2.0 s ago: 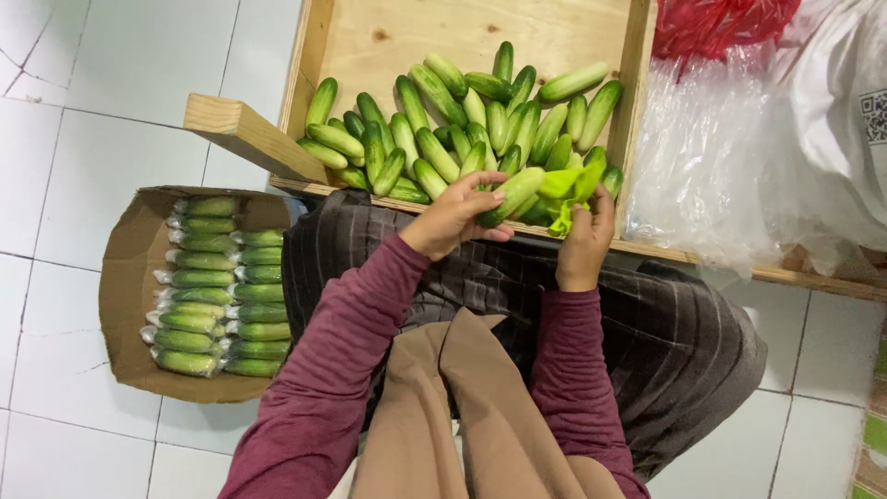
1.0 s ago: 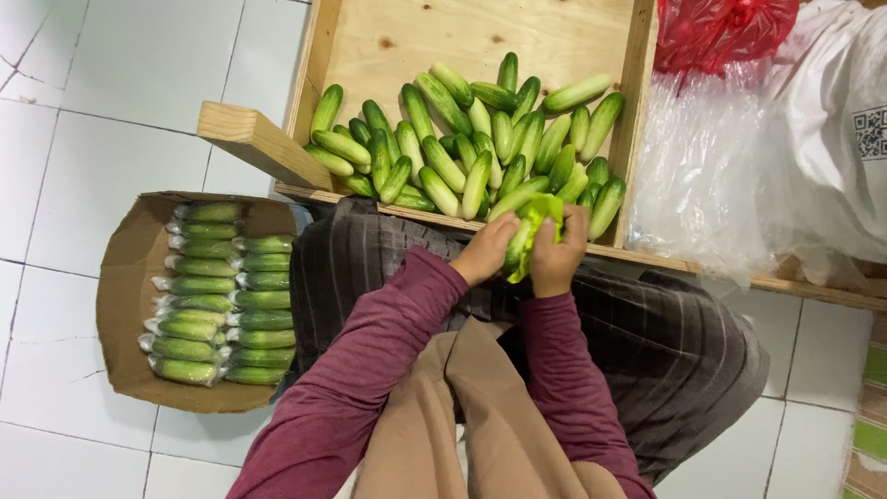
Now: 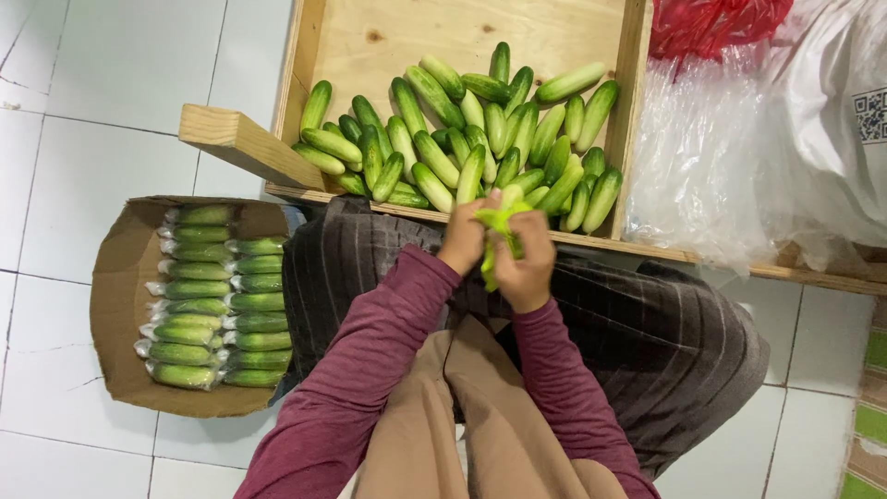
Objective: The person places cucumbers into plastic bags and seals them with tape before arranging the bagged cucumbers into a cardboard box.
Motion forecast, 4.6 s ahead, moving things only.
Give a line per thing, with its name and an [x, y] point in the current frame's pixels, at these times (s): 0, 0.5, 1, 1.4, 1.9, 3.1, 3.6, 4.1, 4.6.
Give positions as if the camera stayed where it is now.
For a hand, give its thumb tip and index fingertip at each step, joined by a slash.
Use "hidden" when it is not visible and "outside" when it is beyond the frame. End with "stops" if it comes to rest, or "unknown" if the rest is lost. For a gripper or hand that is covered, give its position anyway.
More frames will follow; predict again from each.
green cucumber: [502, 219] [501, 228] [498, 213] [502, 219] [491, 203] [508, 229] [496, 215] [496, 220] [505, 228]
lime green cloth: [498, 236] [495, 237] [501, 220] [512, 230] [493, 239] [537, 226] [498, 242] [509, 230] [527, 223]
left hand: [497, 194]/[507, 211] [511, 204]/[523, 204] [506, 210]/[506, 195] [498, 195]/[508, 191] [477, 182]/[488, 176] [501, 202]/[520, 180] [486, 188]/[490, 192] [491, 189]/[504, 187] [510, 196]/[517, 192]
right hand: [496, 224]/[501, 233] [487, 227]/[497, 215] [488, 222]/[502, 216] [506, 215]/[521, 218] [476, 230]/[493, 209] [532, 212]/[538, 206] [488, 232]/[494, 225] [505, 229]/[507, 213] [525, 211]/[532, 202]

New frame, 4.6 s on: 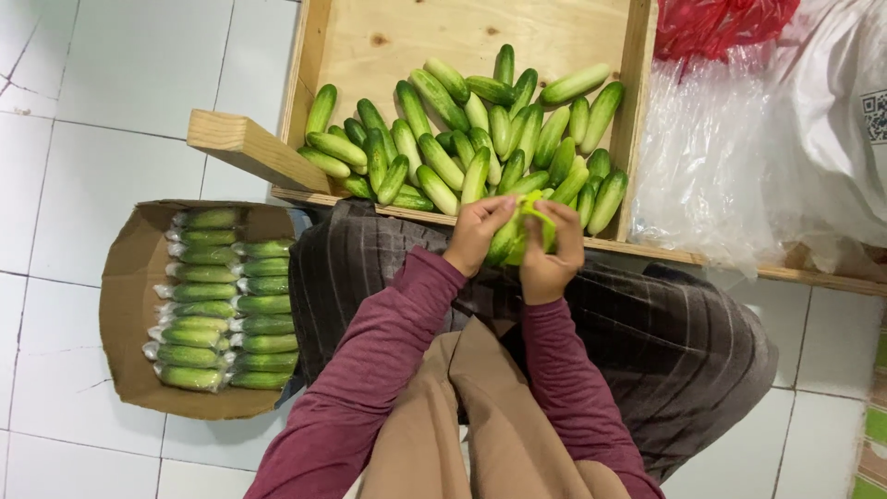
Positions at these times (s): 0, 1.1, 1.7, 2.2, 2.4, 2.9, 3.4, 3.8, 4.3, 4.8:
green cucumber: [509, 230] [500, 213] [503, 228] [488, 210] [504, 233] [487, 218] [506, 238] [466, 203] [502, 234] [465, 207]
lime green cloth: [531, 226] [503, 239] [526, 228] [497, 247] [534, 229] [502, 248] [539, 232] [485, 252] [531, 231] [484, 249]
left hand: [514, 198]/[520, 194] [499, 188]/[513, 172] [504, 193]/[518, 183] [481, 178]/[491, 177] [509, 200]/[518, 196] [480, 186]/[490, 182] [519, 207]/[521, 205] [454, 171]/[469, 173] [501, 194]/[511, 195] [449, 177]/[461, 171]
right hand: [529, 214]/[536, 204] [499, 225]/[504, 217] [522, 215]/[526, 207] [491, 232]/[493, 227] [540, 211]/[542, 205] [496, 230]/[498, 223] [544, 210]/[547, 203] [473, 239]/[477, 233] [533, 213]/[534, 210] [470, 247]/[472, 240]

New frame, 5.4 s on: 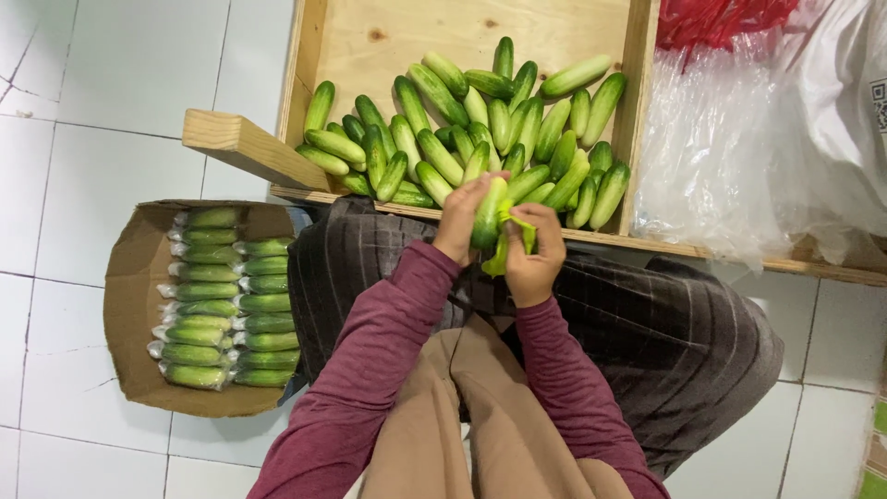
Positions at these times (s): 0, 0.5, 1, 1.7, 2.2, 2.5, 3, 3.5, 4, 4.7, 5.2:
green cucumber: [489, 213] [486, 203] [504, 225] [480, 200] [508, 228] [514, 228] [513, 225] [478, 191] [502, 226] [514, 225] [645, 260]
lime green cloth: [510, 236] [497, 247] [528, 228] [495, 243] [530, 229] [539, 226] [538, 226] [482, 243] [527, 227] [513, 194] [513, 194]
left hand: [483, 171]/[499, 170] [485, 176]/[492, 170] [513, 191]/[518, 190] [463, 169]/[474, 172] [517, 193]/[522, 194] [527, 206]/[531, 202] [528, 207]/[531, 199] [461, 166]/[470, 178] [504, 190]/[510, 196] [502, 196]/[506, 193] [600, 214]/[599, 225]
right hand: [511, 217]/[511, 215] [488, 227]/[489, 222] [535, 208]/[533, 202] [488, 224]/[491, 217] [540, 204]/[538, 201] [560, 204]/[557, 196] [554, 201]/[553, 197] [475, 230]/[475, 223] [543, 204]/[541, 199] [544, 203]/[537, 196] [627, 268]/[649, 240]

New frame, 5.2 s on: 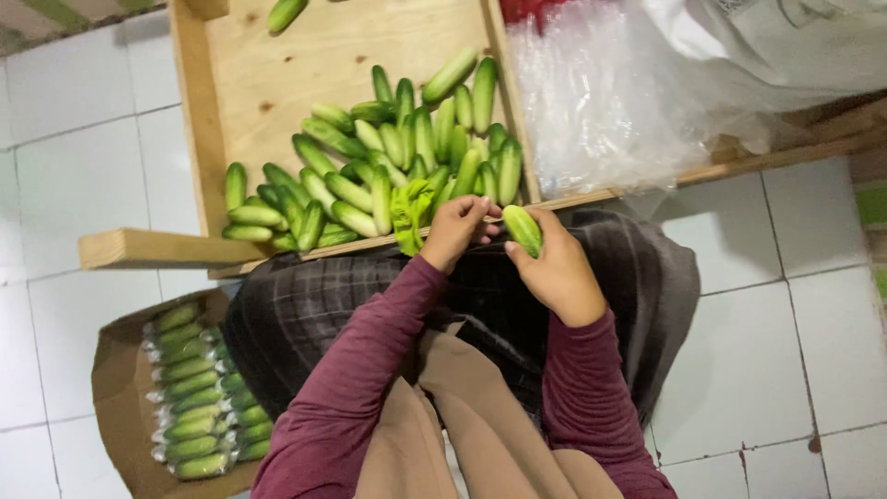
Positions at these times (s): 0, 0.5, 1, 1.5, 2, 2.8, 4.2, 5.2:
green cucumber: [523, 230] [586, 211] [583, 194] [582, 193] [587, 193] [622, 201] [470, 270] [454, 267]
clear plastic bag: hidden hidden hidden hidden [587, 114] [549, 235] [427, 268] [420, 266]
left hand: [489, 199]/[497, 208] [587, 156]/[588, 145] [580, 158]/[558, 126] [625, 120]/[586, 138] [592, 137]/[579, 146] [515, 261]/[515, 262] [431, 269]/[413, 256] [439, 269]/[430, 260]
right hand: [505, 244]/[522, 210] [573, 222]/[579, 195] [572, 207]/[573, 177] [574, 204]/[576, 179] [575, 203]/[579, 175] [581, 197]/[622, 180] [472, 286]/[501, 253] [447, 278]/[461, 250]

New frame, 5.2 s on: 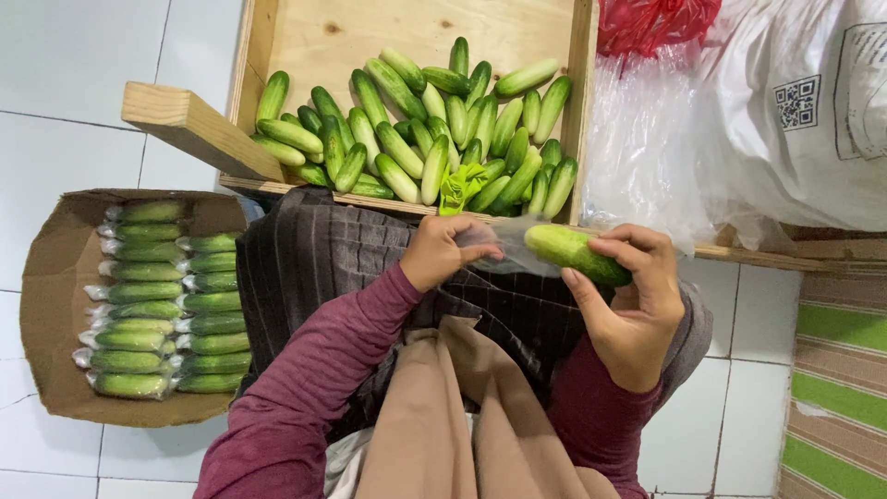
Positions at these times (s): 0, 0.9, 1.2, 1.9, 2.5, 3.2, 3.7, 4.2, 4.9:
green cucumber: [578, 255] [485, 250] [477, 253] [474, 233] [441, 217] [457, 226] [482, 244] [482, 248] [452, 225]
clear plastic bag: [510, 244] [484, 253] [491, 259] [524, 196] [433, 136] [484, 162] [534, 209] [534, 219] [452, 146]
left hand: [506, 253]/[499, 242] [497, 261]/[497, 236] [501, 273]/[501, 250] [506, 245]/[488, 222] [465, 193]/[452, 201] [491, 222]/[475, 219] [517, 263]/[506, 236] [510, 272]/[494, 249] [474, 203]/[467, 194]
right hand: [564, 263]/[595, 242] [497, 270]/[510, 238] [501, 256]/[512, 259] [573, 228]/[599, 169] [487, 239]/[490, 230] [500, 222]/[498, 217] [534, 219]/[530, 222] [641, 202]/[629, 186] [469, 231]/[473, 214]

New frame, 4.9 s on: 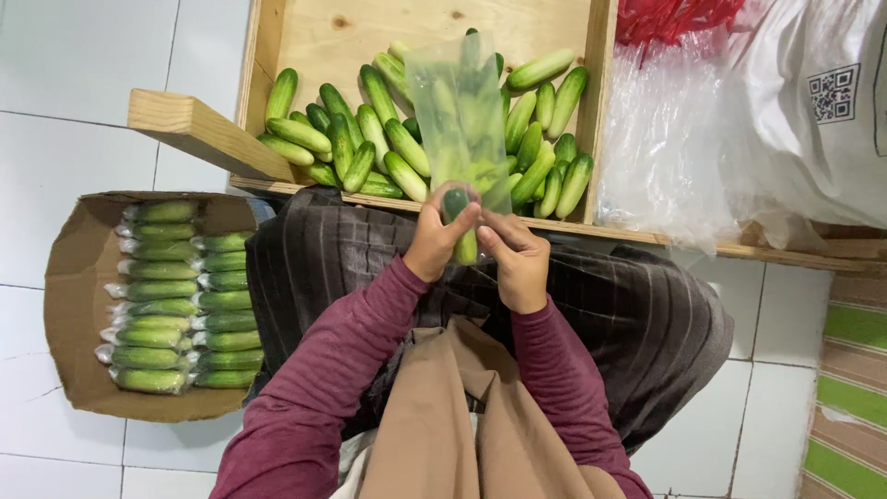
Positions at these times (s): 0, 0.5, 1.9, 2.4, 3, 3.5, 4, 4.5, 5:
green cucumber: [460, 225] [461, 225] [469, 214] [450, 237] [471, 284] [465, 292] [465, 296] [486, 265] [498, 265]
clear plastic bag: [460, 143] [454, 143] [452, 148] [436, 173] [516, 247] [515, 254] [518, 263] [518, 240] [509, 237]
left hand: [483, 202]/[476, 192] [470, 193]/[470, 192] [483, 206]/[462, 183] [454, 181]/[451, 157] [512, 239]/[524, 217] [522, 265]/[508, 288] [525, 277]/[504, 293] [514, 244]/[510, 254] [508, 233]/[510, 224]
right hand: [477, 231]/[482, 213] [477, 228]/[485, 210] [462, 236]/[487, 199] [451, 262]/[450, 253] [509, 232]/[516, 239] [623, 207]/[589, 198] [511, 250]/[506, 250] [586, 213]/[573, 218] [570, 213]/[563, 203]

